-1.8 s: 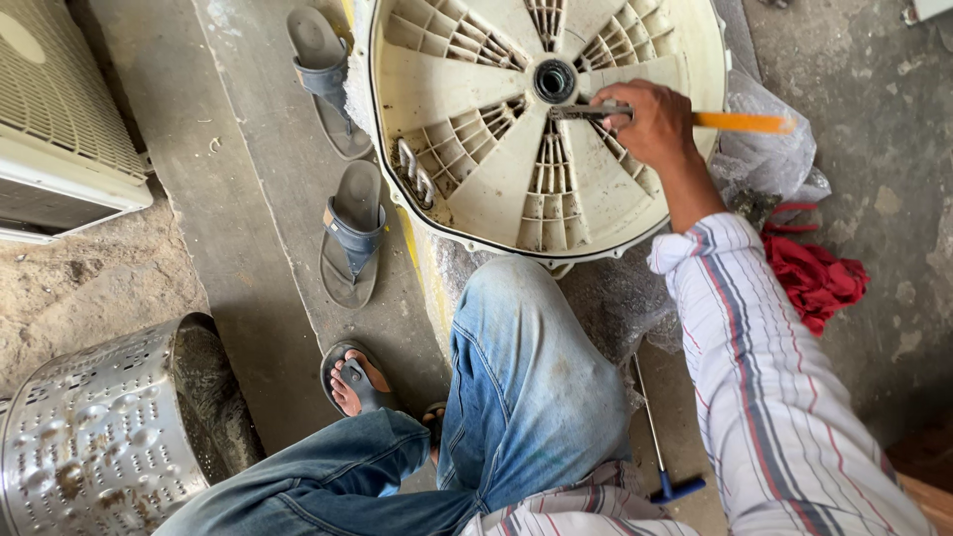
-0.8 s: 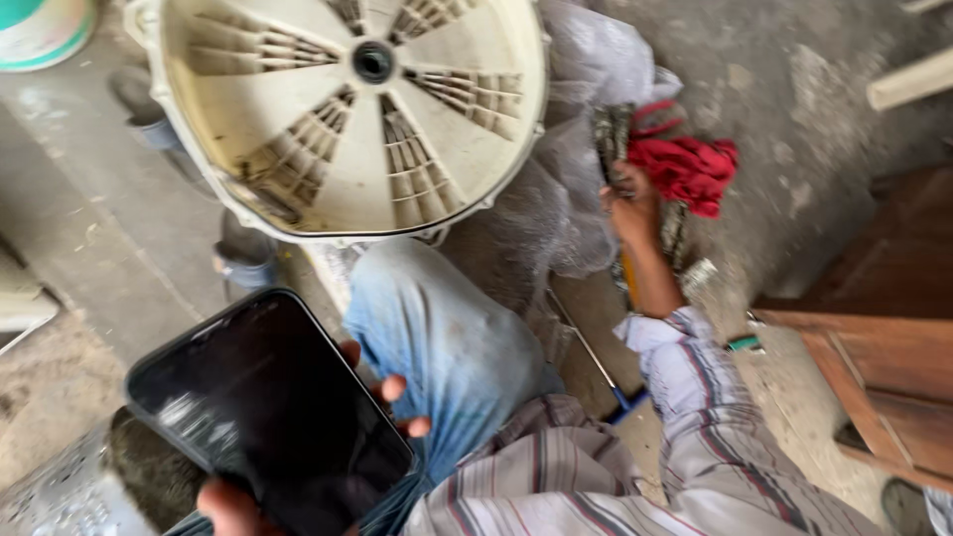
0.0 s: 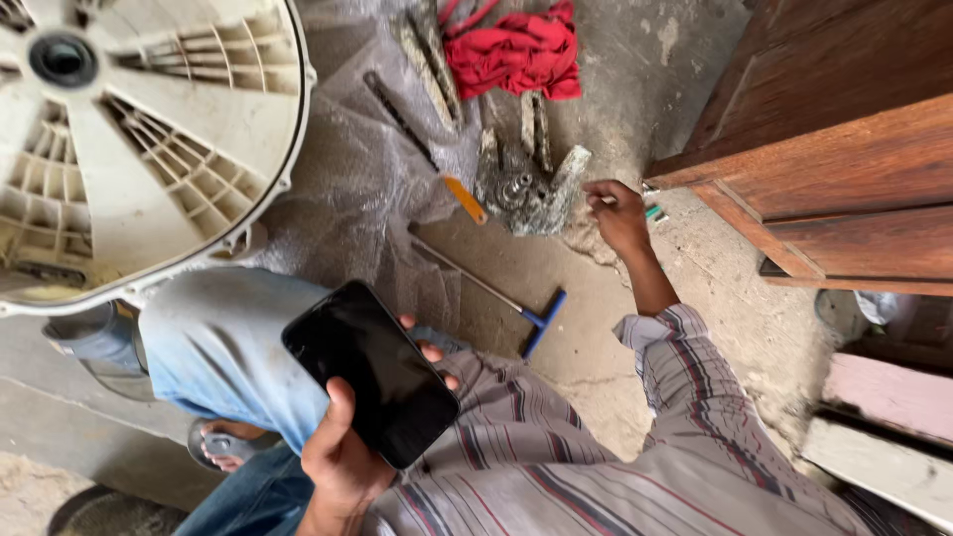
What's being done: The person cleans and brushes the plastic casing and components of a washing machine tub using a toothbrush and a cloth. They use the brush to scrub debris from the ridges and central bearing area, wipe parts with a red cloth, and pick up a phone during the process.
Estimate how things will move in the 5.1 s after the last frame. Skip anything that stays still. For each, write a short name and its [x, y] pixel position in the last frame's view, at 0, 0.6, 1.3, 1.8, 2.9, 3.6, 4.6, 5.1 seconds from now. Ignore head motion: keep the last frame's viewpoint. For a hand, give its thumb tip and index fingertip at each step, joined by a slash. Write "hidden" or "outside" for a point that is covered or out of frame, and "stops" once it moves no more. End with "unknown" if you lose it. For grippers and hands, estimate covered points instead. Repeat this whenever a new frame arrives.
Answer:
black smartphone: [369, 372] [410, 343] [330, 243] [336, 247] [251, 211] stops
left hand: [332, 385]/[392, 316] [386, 345]/[426, 295] [295, 226]/[329, 196] [308, 211]/[347, 214] outside outside outside outside
right hand: [593, 196]/[587, 186] [660, 187]/[657, 179] outside outside [224, 4]/outside [231, 31]/[226, 25] outside outside

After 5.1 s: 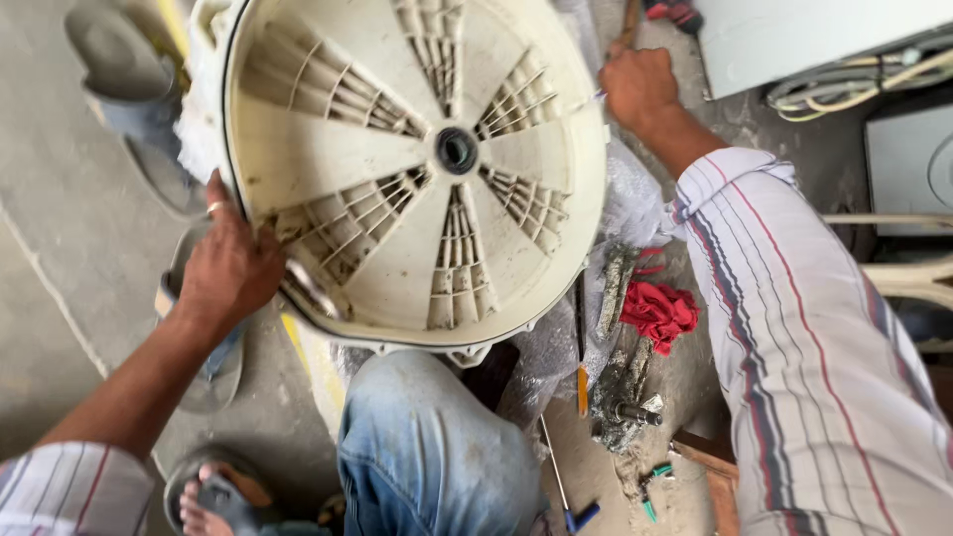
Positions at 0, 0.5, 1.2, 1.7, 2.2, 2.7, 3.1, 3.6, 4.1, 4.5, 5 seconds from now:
white and purple toothbrush: [593, 100] [578, 95] [559, 89] [565, 84] [579, 54] [546, 98] [538, 99] [545, 114] [521, 95] [526, 99] [521, 75]
left hand: [259, 230]/[191, 174] [270, 251]/[203, 192] [261, 240]/[194, 185] [494, 404]/[428, 281] [495, 474]/[429, 376] [529, 479]/[477, 394] [516, 285]/[468, 202] [260, 203]/[205, 169] [261, 198]/[199, 165] [257, 186]/[191, 160] [265, 194]/[193, 169]
right hand: [620, 87]/[623, 88] [614, 96]/[615, 85] [572, 112]/[573, 108] [577, 103]/[577, 101] [580, 85]/[583, 86] [548, 103]/[550, 112] [548, 110]/[549, 122] [548, 114]/[552, 115] [525, 100]/[529, 103] [544, 125]/[540, 116] [546, 85]/[541, 85]

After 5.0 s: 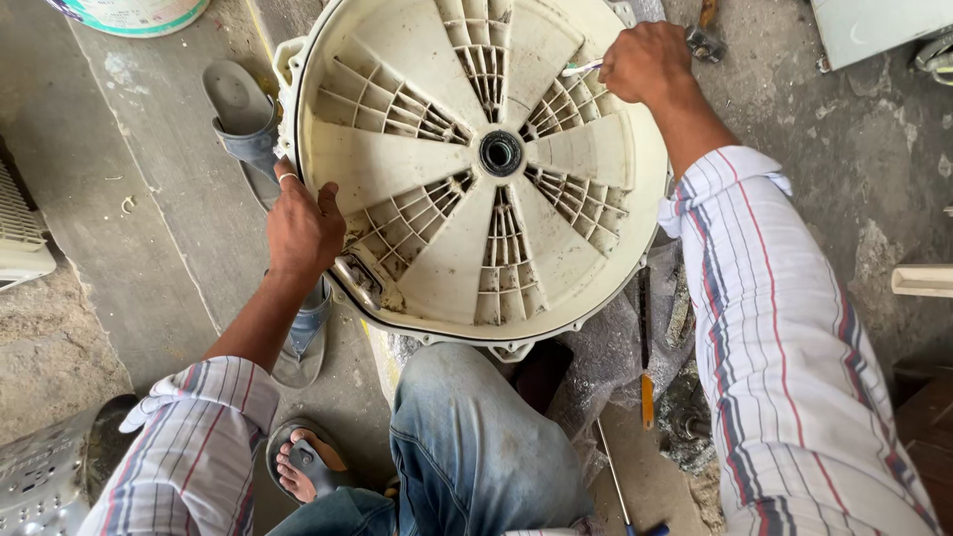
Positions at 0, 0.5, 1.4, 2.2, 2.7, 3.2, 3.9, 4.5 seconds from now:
white and purple toothbrush: [587, 67] [598, 90] [605, 98] [599, 103] [595, 106] [578, 55] [581, 78] [578, 90]
right hand: [614, 77]/[609, 77] [631, 103]/[616, 91] [625, 97]/[638, 94] unknown

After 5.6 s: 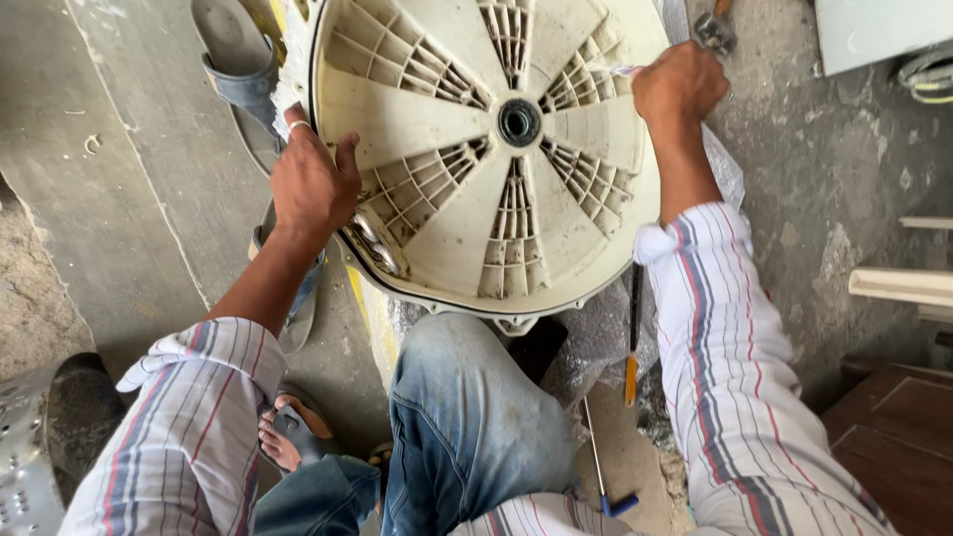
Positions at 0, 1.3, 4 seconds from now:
white and purple toothbrush: [619, 70] [579, 100] [601, 81]
left hand: [349, 137]/[291, 107] [332, 139]/[290, 109] [339, 124]/[267, 92]
right hand: [643, 71]/[658, 77] [616, 85]/[628, 75] [637, 65]/[643, 61]

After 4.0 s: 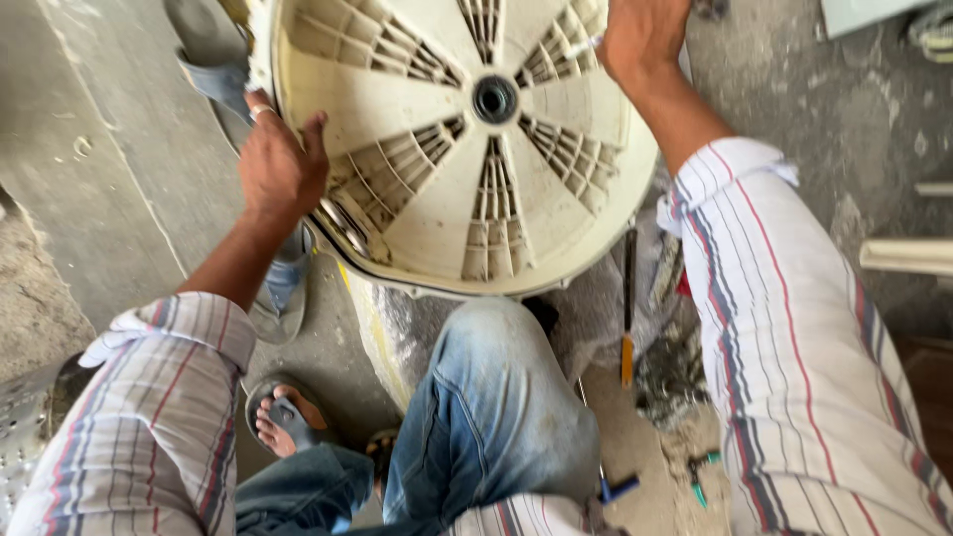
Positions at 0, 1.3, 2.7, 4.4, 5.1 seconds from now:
white and purple toothbrush: [587, 46] [590, 61] [613, 34] outside outside
left hand: [314, 109]/[241, 82] [316, 119]/[254, 97] [330, 108]/[258, 82] [330, 93]/[271, 74] [334, 101]/[277, 82]
right hand: [624, 26]/[630, 21] [610, 61]/[626, 57] [622, 51]/[627, 42] outside outside

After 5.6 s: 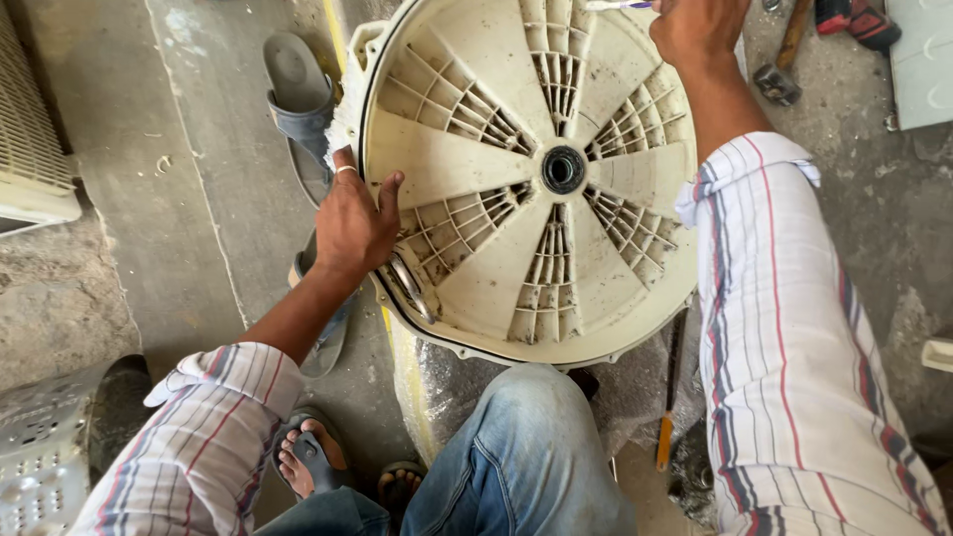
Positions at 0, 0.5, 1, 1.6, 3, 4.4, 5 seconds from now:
white and purple toothbrush: [613, 4] outside [684, 51] [646, 45] outside [580, 25] [590, 38]
left hand: [398, 173]/[343, 146] [397, 168]/[348, 144] [400, 170]/[345, 141] [404, 173]/[350, 145] [401, 171]/[355, 146] [404, 179]/[359, 158] [400, 173]/[351, 148]

